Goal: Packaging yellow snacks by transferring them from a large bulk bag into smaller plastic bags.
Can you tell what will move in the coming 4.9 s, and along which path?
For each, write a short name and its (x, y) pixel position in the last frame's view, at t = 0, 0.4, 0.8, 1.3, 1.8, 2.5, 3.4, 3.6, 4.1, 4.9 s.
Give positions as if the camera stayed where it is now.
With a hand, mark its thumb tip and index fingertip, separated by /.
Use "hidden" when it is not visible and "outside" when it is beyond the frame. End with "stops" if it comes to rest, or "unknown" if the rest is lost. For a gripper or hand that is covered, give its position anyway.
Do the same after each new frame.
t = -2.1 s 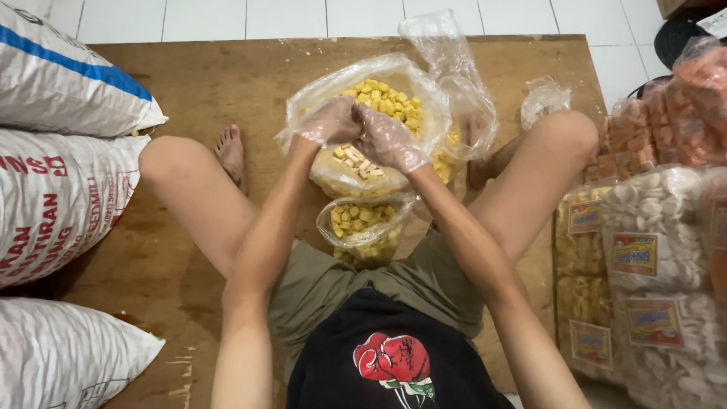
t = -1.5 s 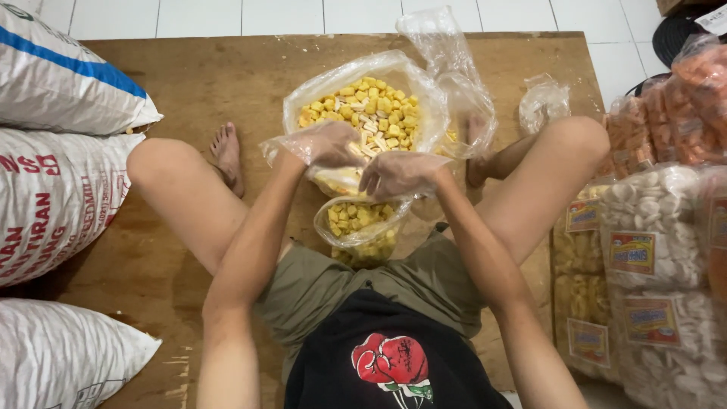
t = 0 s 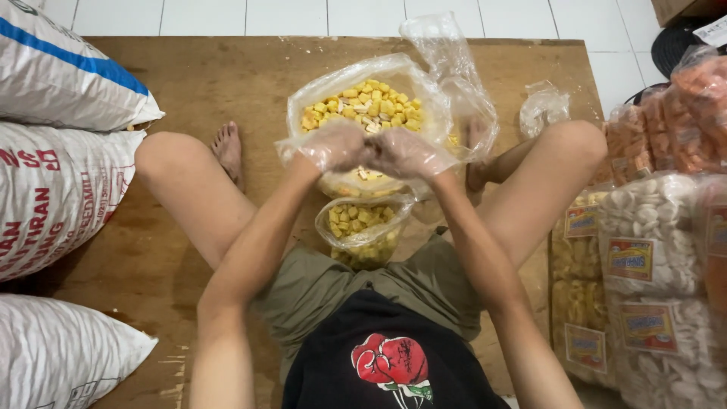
left hand: (367, 164)/(352, 166) (374, 199)/(357, 200) (377, 204)/(366, 201) (356, 164)/(348, 158) (376, 166)/(377, 150) (371, 141)/(368, 134) (343, 165)/(333, 154) (359, 162)/(350, 148) (347, 140)/(345, 143) (336, 151)/(334, 149)
right hand: (364, 169)/(376, 169) (376, 217)/(387, 200) (381, 225)/(389, 210) (385, 152)/(382, 149) (403, 145)/(394, 126) (371, 144)/(369, 137) (371, 147)/(368, 137) (377, 122)/(376, 110) (389, 140)/(389, 142) (385, 143)/(385, 139)

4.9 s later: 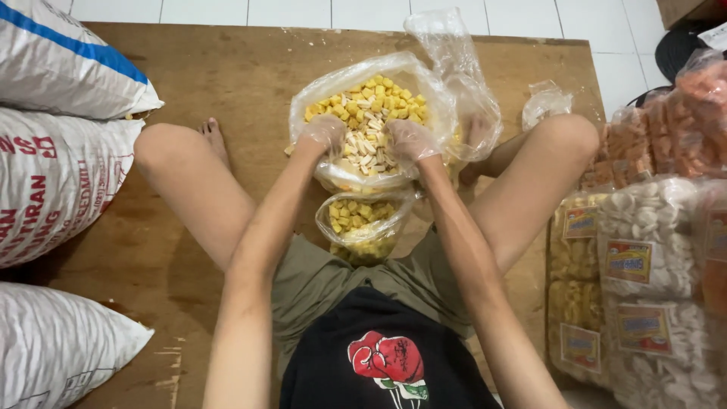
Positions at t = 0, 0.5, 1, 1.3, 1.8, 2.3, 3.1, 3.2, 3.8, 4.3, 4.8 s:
handful of yellow and pale snack pieces: hidden (373, 130) (369, 129) (367, 128) (363, 126) (368, 134) hidden hidden hidden (374, 132) (374, 155)
left hand: (337, 148)/(334, 146) (371, 150)/(372, 143) (367, 169)/(360, 170) (337, 149)/(333, 148) (365, 149)/(363, 148) (376, 141)/(384, 129) (369, 176)/(363, 158) (363, 166)/(361, 153) (372, 170)/(369, 167) (364, 154)/(366, 150) (367, 183)/(360, 180)
right hand: (386, 142)/(387, 138) (374, 149)/(382, 148) (369, 168)/(378, 173) (369, 157)/(377, 151) (354, 154)/(361, 145) (369, 144)/(372, 137) (371, 155)/(373, 157) (378, 149)/(383, 147) (393, 157)/(397, 152) (367, 154)/(368, 136) (358, 174)/(359, 156)

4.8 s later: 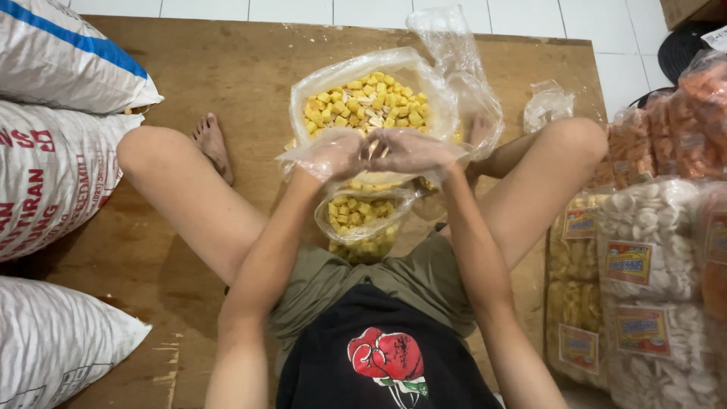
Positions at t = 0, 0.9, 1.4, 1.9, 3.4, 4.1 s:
left hand: (369, 177)/(362, 173) (385, 165)/(375, 159) (380, 160)/(371, 159) (373, 159)/(367, 157) (363, 153)/(360, 162) (365, 149)/(362, 156)
right hand: (360, 167)/(362, 149) (376, 165)/(378, 162) (374, 169)/(377, 164) (374, 161)/(378, 155) (372, 175)/(374, 167) (367, 170)/(372, 167)

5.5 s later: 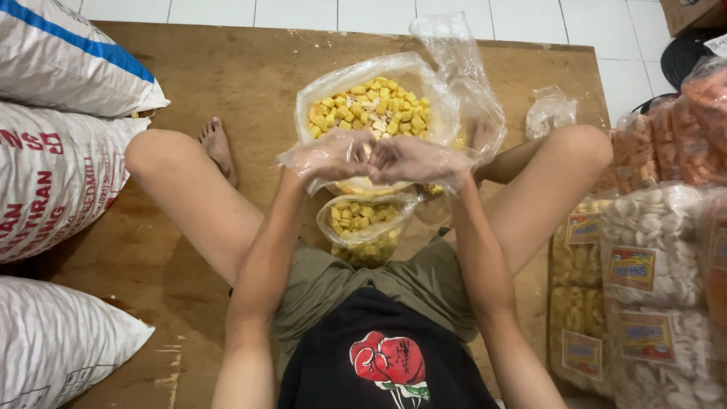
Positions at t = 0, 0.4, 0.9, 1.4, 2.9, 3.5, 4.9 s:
left hand: (372, 173)/(378, 158) (363, 155)/(362, 138) (356, 154)/(353, 140) (348, 138)/(351, 132) (373, 193)/(367, 181) (371, 210)/(359, 194) (346, 145)/(345, 136)
right hand: (378, 181)/(371, 169) (375, 157)/(382, 146) (374, 169)/(372, 145) (386, 147)/(382, 130) (371, 179)/(377, 189) (367, 207)/(369, 206) (382, 139)/(382, 129)

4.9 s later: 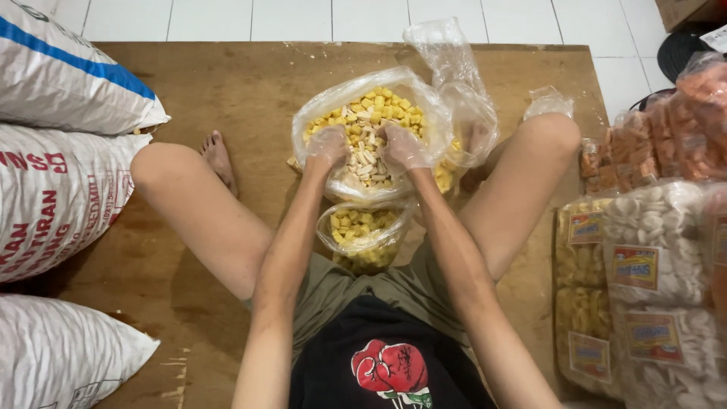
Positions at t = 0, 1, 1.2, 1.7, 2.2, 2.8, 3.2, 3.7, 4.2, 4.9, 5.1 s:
handful of yellow and pale snack pieces: hidden (367, 137) (373, 159) hidden hidden (363, 132) (371, 150) hidden hidden hidden hidden
left hand: (344, 155)/(342, 145) (367, 146)/(365, 139) (369, 174)/(365, 169) (360, 165)/(361, 153) (334, 162)/(333, 158) (361, 145)/(355, 140) (373, 159)/(364, 163) (353, 154)/(341, 148) (368, 149)/(366, 143) (366, 152)/(365, 150) (367, 157)/(365, 156)
right hand: (379, 147)/(378, 137) (359, 153)/(369, 148) (370, 176)/(368, 171) (372, 160)/(370, 141) (374, 158)/(368, 149) (353, 148)/(353, 129) (364, 167)/(375, 160) (382, 159)/(387, 153) (378, 155)/(374, 149) (375, 158)/(379, 158) (371, 162)/(375, 159)

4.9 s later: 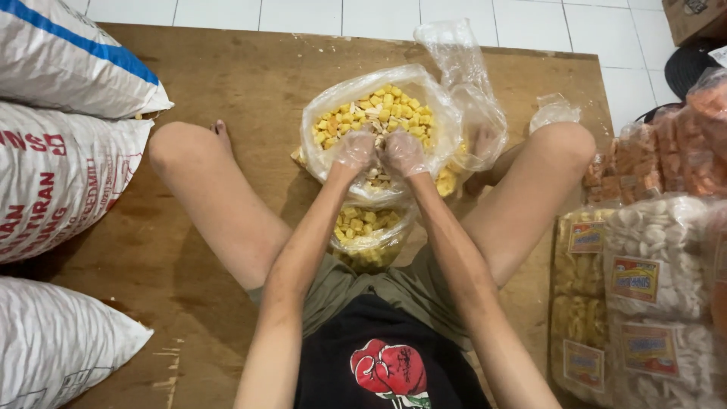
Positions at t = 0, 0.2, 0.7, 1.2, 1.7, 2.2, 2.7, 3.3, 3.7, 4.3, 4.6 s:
handful of yellow and pale snack pieces: hidden hidden (378, 129) hidden hidden hidden (366, 140) (373, 135) (382, 181) hidden hidden
left hand: (372, 148)/(370, 146) (372, 152)/(370, 152) (375, 145)/(373, 141) (373, 208)/(371, 200) (353, 157)/(356, 151) (346, 143)/(346, 141) (359, 146)/(359, 146) (365, 146)/(363, 147) (372, 200)/(368, 197) (363, 145)/(366, 140) (374, 163)/(377, 155)
right hand: (379, 154)/(383, 154) (376, 158)/(380, 155) (374, 140)/(374, 136) (382, 210)/(385, 205) (376, 152)/(373, 145) (374, 149)/(370, 141) (370, 150)/(366, 137) (368, 148)/(360, 128) (380, 199)/(370, 177) (395, 143)/(394, 129) (404, 154)/(402, 154)

